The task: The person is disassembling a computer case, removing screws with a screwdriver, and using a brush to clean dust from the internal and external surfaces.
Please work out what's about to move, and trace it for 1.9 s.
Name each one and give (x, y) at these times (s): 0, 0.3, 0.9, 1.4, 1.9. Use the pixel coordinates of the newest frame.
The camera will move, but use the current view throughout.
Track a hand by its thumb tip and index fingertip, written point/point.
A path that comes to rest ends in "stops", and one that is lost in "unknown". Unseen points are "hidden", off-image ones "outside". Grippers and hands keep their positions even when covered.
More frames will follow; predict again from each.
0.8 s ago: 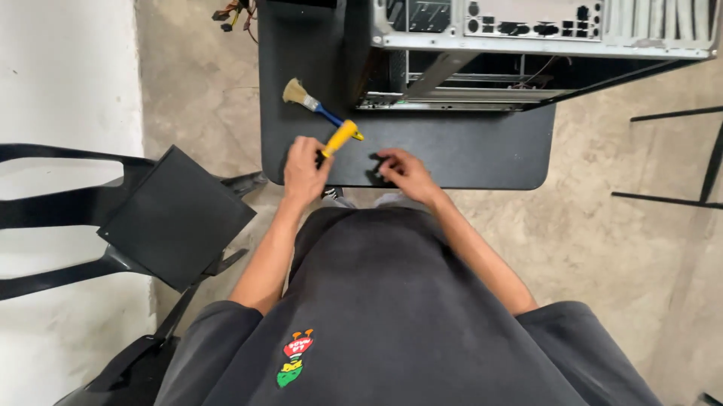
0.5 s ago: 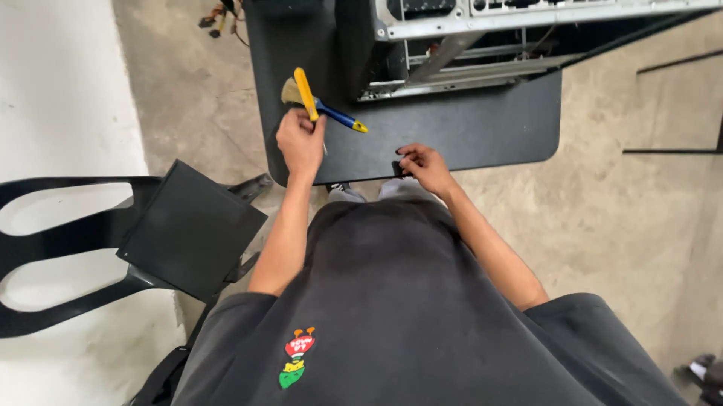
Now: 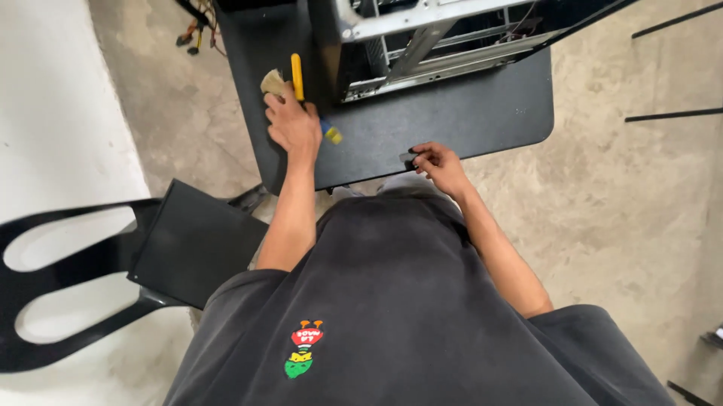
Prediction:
yellow-handled screwdriver: (298, 90) (312, 93) (346, 113) stops
paintbrush with blue and yellow handle: (300, 108) (286, 101) (292, 109) stops
open metal computer case: (452, 36) (452, 36) (506, 17) (574, 36) (610, 43)
left hand: (306, 104)/(287, 83) (305, 118)/(283, 90) (336, 86)/(302, 76) (361, 104)/(343, 101) (380, 111)/(360, 115)
right hand: (417, 158)/(414, 149) (480, 121)/(481, 113) outside outside outside

